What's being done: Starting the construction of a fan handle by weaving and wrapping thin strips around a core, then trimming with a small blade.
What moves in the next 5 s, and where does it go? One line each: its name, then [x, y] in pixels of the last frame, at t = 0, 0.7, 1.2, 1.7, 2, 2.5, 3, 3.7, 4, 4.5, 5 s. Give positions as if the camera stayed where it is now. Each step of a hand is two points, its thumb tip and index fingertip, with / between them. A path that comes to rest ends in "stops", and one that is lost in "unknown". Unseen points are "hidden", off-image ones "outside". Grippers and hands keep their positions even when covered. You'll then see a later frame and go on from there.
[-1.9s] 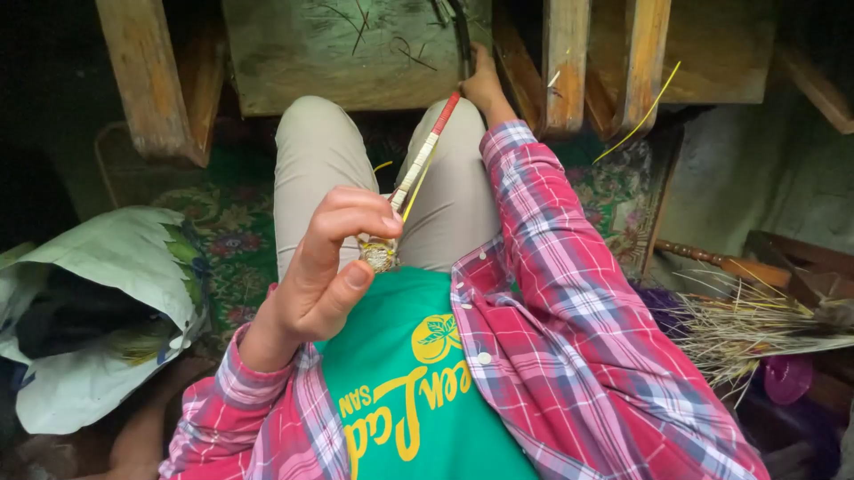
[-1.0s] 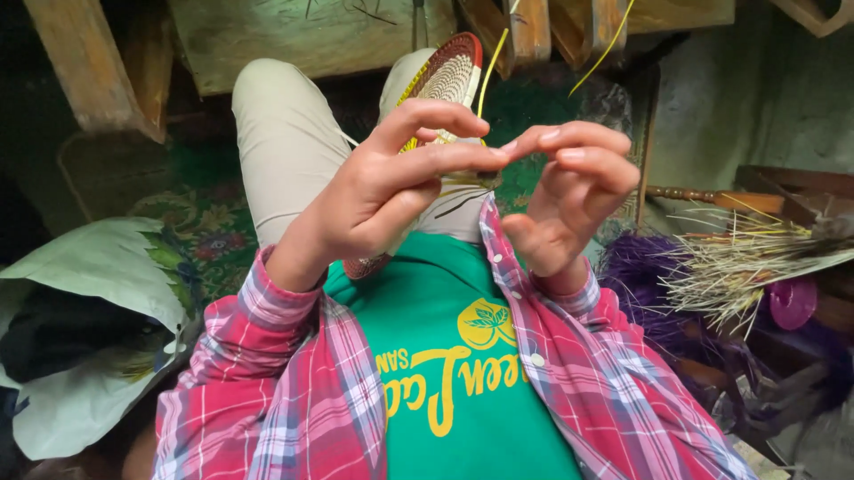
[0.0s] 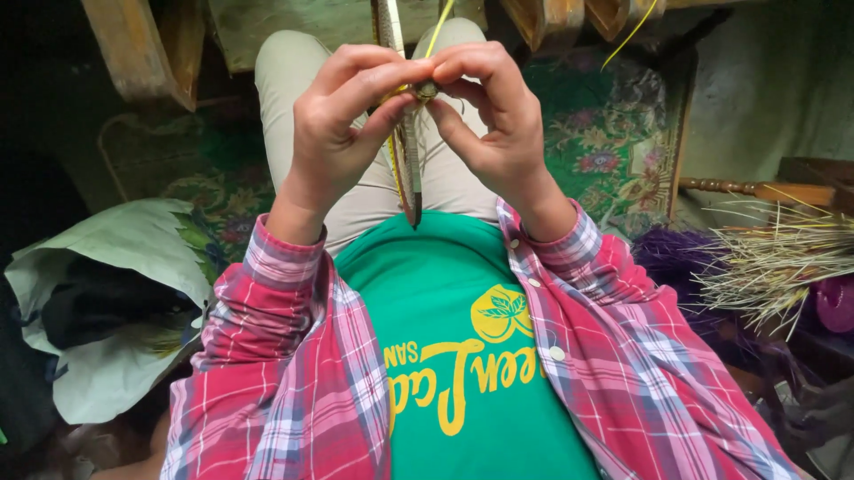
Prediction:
woven straw fan with loose handle strips: [403, 113] [407, 112] [403, 118] [408, 134] [407, 133] [408, 134] [412, 137] [418, 137] stops
left hand: [408, 92]/[421, 65] [413, 97]/[431, 70] [412, 103]/[426, 81] [413, 106]/[425, 82] [413, 102]/[424, 80] [420, 106]/[427, 91] [432, 96]/[419, 102] [471, 98]/[456, 99] stops
right hand: [433, 100]/[441, 77] [434, 124]/[450, 81] [429, 112]/[438, 92] [430, 110]/[441, 94] [426, 118]/[439, 93] [433, 159]/[456, 150] unknown

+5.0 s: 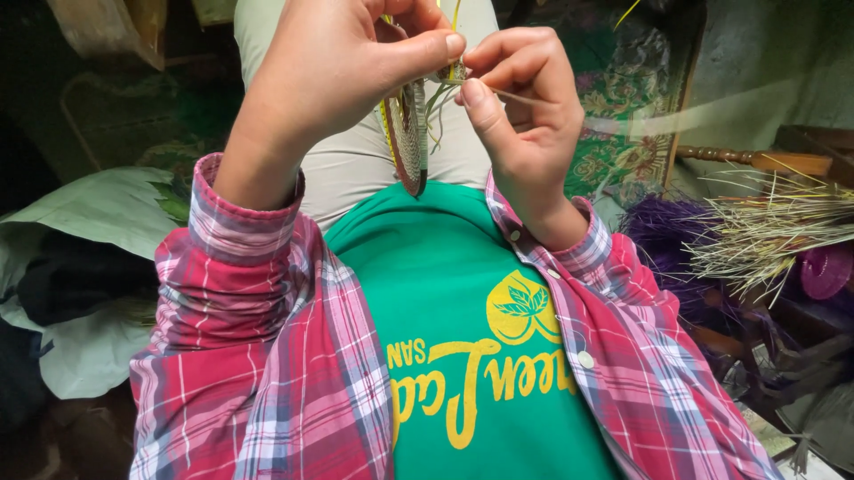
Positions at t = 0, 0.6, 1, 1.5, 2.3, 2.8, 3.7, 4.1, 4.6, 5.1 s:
woven straw fan with loose handle strips: [407, 96] [414, 93] [420, 81] [428, 84] [426, 92] [430, 80] [419, 70] stops
left hand: [460, 43]/[448, 54] [454, 41]/[443, 46] [430, 68]/[435, 62] [430, 85]/[437, 74] [431, 77]/[433, 79] [433, 62]/[424, 50] [425, 74]/[430, 68] [411, 82]/[441, 50] [424, 68]/[425, 61] [420, 58]/[406, 57]
right hand: [473, 81]/[485, 90] [468, 71]/[488, 78] [466, 66]/[487, 70] [464, 64]/[484, 71] [457, 68]/[471, 73] [453, 71]/[469, 80] [450, 68]/[465, 77] [447, 67]/[459, 61] [439, 72]/[455, 70] [457, 88]/[455, 83]

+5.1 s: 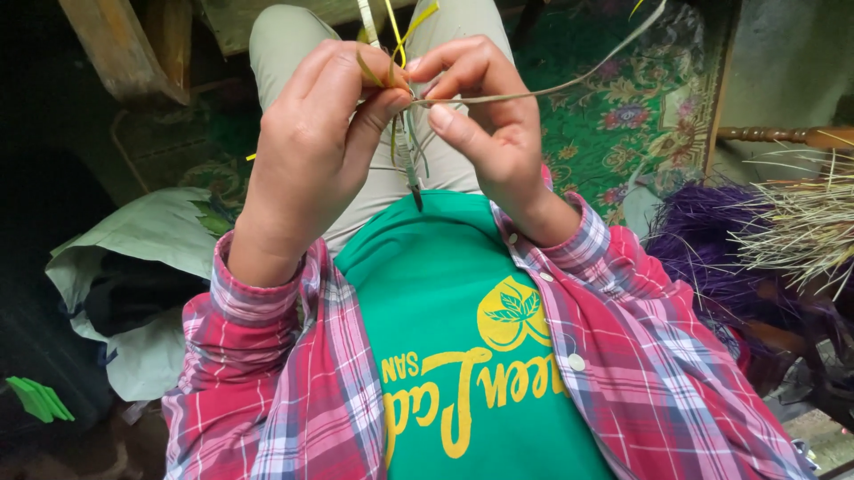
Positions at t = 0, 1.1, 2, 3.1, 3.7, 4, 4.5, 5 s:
woven straw fan with loose handle strips: [398, 101] [400, 102] [383, 101] [386, 101] [389, 100] [386, 99] [381, 104] [377, 105]
left hand: [397, 84]/[385, 84] [401, 86]/[393, 87] [390, 72]/[375, 91] [396, 65]/[378, 86] [395, 66]/[380, 85] [384, 63]/[373, 83] [383, 72]/[365, 90] [377, 72]/[359, 94]
right hand: [434, 110]/[436, 104] [414, 112]/[429, 100] [500, 7]/outside [445, 101]/[440, 89] [404, 132]/[429, 91] [452, 119]/[426, 89] [435, 111]/[413, 82] [394, 138]/[408, 103]

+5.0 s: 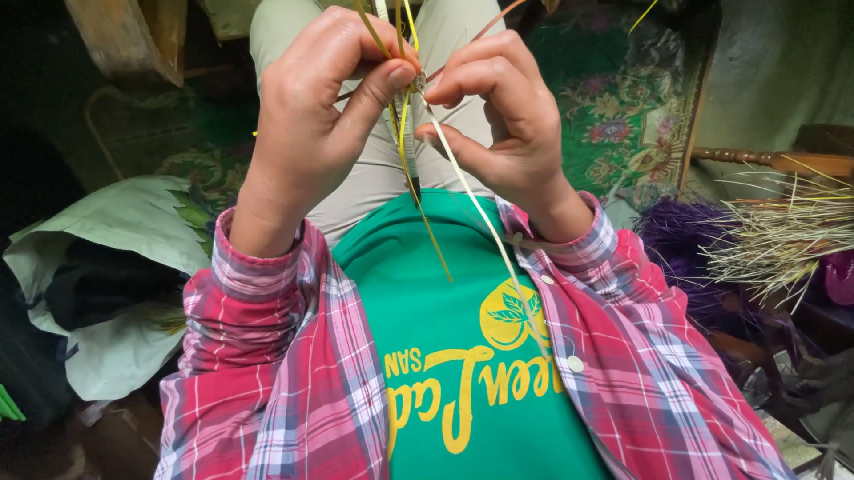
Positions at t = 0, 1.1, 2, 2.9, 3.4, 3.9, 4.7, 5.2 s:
left hand: [408, 60]/[386, 81] [422, 74]/[405, 80] [402, 63]/[384, 73] [387, 67]/[383, 64] [398, 79]/[402, 77] [410, 90]/[388, 61] [428, 159]/[412, 122] [423, 135]/[417, 128]
right hand: [417, 128]/[434, 94] [416, 31]/[413, 37] [418, 95]/[436, 84] [407, 83]/[420, 81] [406, 77]/[425, 74] [411, 83]/[425, 85] [414, 167]/[412, 163] [452, 112]/[464, 76]

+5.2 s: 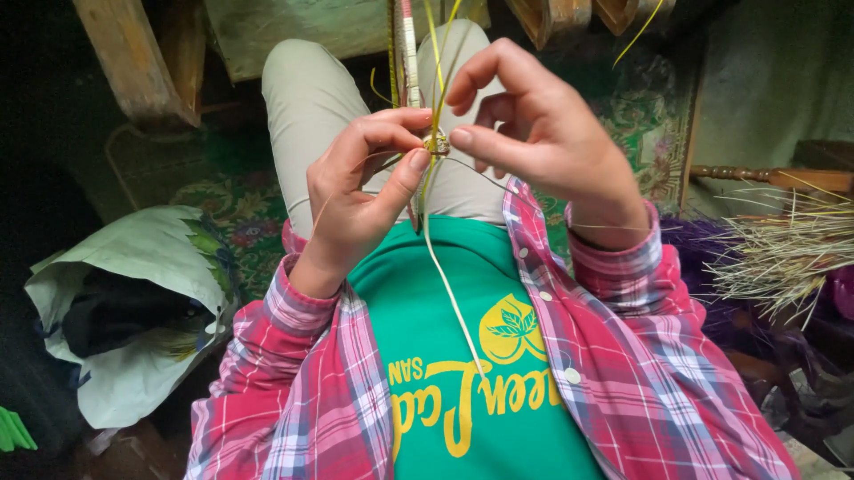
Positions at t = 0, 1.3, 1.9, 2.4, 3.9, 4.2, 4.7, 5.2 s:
woven straw fan with loose handle strips: [415, 117] [421, 101] [424, 89] [430, 87] [437, 92] [440, 93] [440, 93] [448, 90]
left hand: [422, 155]/[416, 149] [433, 173]/[419, 109] [451, 124]/[420, 126] [455, 144]/[452, 137] [463, 141]/[468, 131] [462, 145]/[465, 132] [459, 140]/[475, 128] [465, 148]/[480, 136]
right hand: [448, 134]/[457, 101] [427, 148]/[419, 128] [452, 120]/[439, 107] [515, 71]/[530, 77] [472, 122]/[492, 117] [490, 112]/[497, 121] [497, 120]/[497, 115] [469, 194]/[469, 182]

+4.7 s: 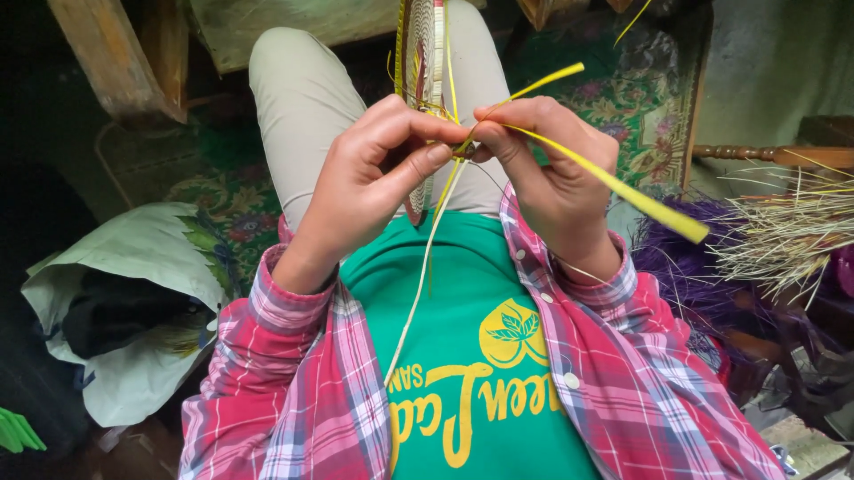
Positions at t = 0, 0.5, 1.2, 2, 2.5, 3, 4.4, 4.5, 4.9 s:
left hand: [446, 147]/[463, 133] [453, 154]/[468, 141] [454, 157]/[471, 142] [457, 152]/[453, 147] [449, 164]/[450, 159] [446, 155]/[436, 155] [441, 157]/[429, 150] stops
right hand: [484, 127]/[485, 121] [456, 208]/[456, 194] [499, 183]/[515, 166] [464, 147]/[470, 139] [454, 150]/[466, 144] [456, 131]/[463, 127] [449, 208]/[441, 197] [448, 213]/[441, 199] [471, 195]/[463, 192]

